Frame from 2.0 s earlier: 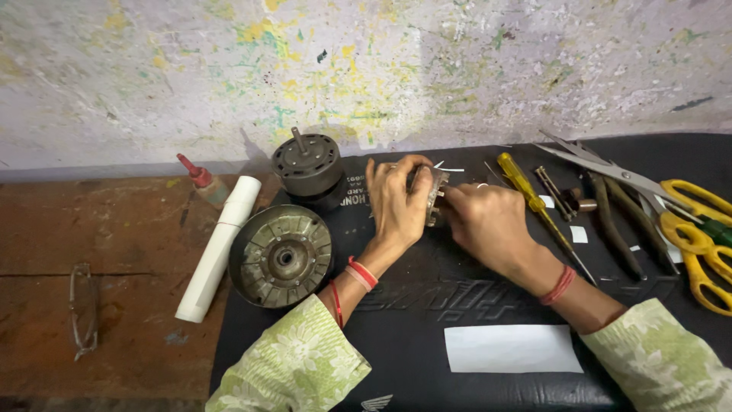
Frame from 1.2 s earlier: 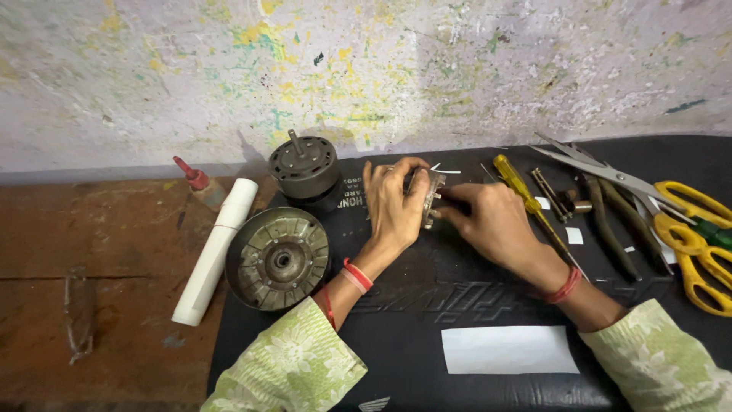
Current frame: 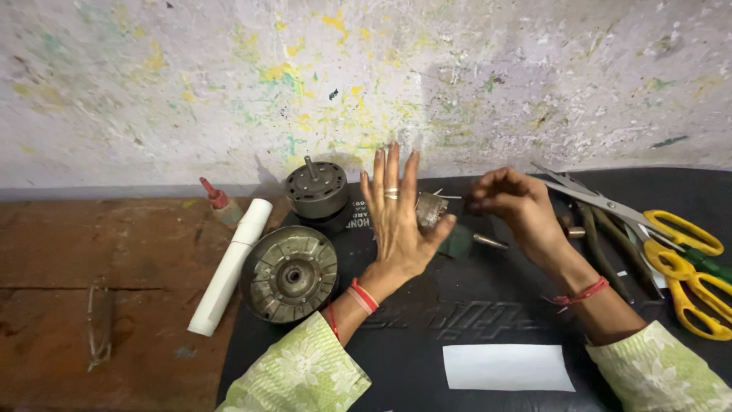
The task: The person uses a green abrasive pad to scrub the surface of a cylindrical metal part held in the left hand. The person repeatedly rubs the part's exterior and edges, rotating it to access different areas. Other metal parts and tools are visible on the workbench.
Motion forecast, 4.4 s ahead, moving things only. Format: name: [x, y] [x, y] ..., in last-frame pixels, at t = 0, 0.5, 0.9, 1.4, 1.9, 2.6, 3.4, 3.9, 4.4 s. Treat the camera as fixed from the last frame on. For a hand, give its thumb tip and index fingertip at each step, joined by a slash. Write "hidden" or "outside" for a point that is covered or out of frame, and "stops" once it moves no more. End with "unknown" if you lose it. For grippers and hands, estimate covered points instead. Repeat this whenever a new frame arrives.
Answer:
metal rotor with shaft: [431, 215] [431, 215] [431, 215] [431, 226] [432, 227] [430, 218] [431, 226] [432, 229] [427, 232]
green abrasive pad: [457, 241] [457, 241] [457, 241] [449, 244] [445, 232] [475, 219] [451, 209] [470, 196] [436, 213]
left hand: [455, 217]/[412, 153] [461, 245]/[417, 161] [446, 215]/[435, 211] [426, 199]/[408, 175] [432, 204]/[426, 190] [453, 222]/[429, 183] [421, 200]/[425, 190] [427, 213]/[424, 195] [425, 200]/[401, 176]
right hand: [490, 200]/[484, 188] [557, 152]/[473, 158] [497, 179]/[483, 188] [448, 232]/[455, 220] [441, 246]/[451, 219] [483, 207]/[486, 193] [466, 210]/[463, 192] [499, 176]/[487, 169] [444, 217]/[438, 204]

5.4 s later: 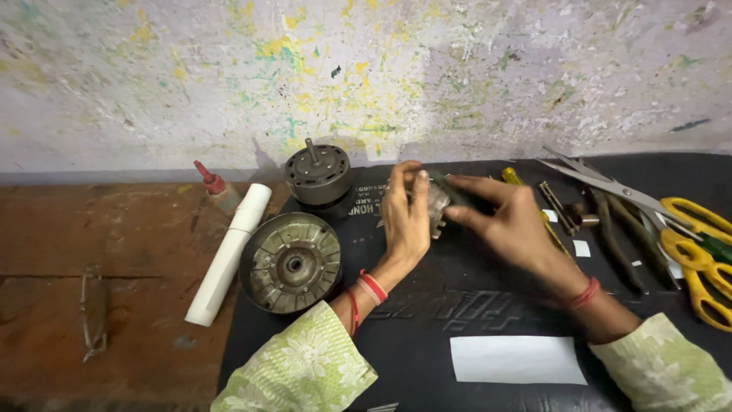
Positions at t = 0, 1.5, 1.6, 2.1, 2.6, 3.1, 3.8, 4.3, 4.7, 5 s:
green abrasive pad: [455, 196] [461, 232] [465, 235] [456, 226] [474, 238] [465, 237] [477, 239] [470, 237] [506, 243] [461, 235]
left hand: [422, 174]/[420, 166] [436, 183]/[440, 178] stops
right hand: [453, 215]/[455, 181] [456, 217]/[463, 209] [460, 216]/[469, 218] [453, 221]/[456, 212] [474, 224]/[477, 213] [467, 219]/[467, 207] [474, 222]/[475, 219] [470, 221]/[469, 210] [500, 228]/[499, 222] [459, 217]/[464, 208]

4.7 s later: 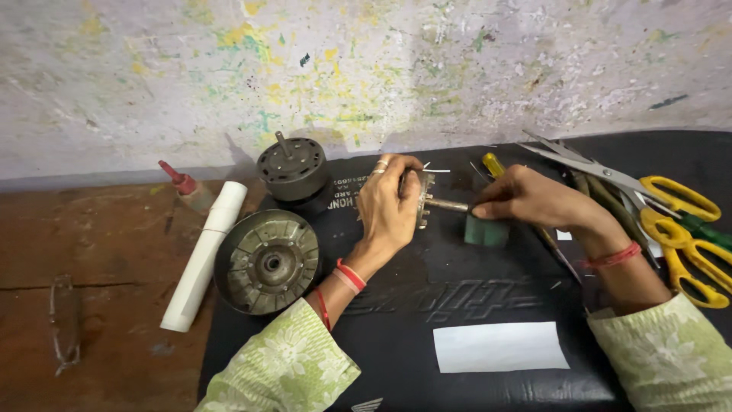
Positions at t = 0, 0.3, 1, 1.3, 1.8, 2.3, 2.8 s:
green abrasive pad: [486, 230] [442, 224] [442, 223] [492, 225] [488, 225] [442, 224] [506, 189]
right hand: [479, 215]/[479, 209] [438, 207]/[444, 198] [438, 210]/[439, 197] [483, 210]/[481, 195] [480, 211]/[479, 193] [438, 211]/[444, 203] [506, 171]/[508, 173]

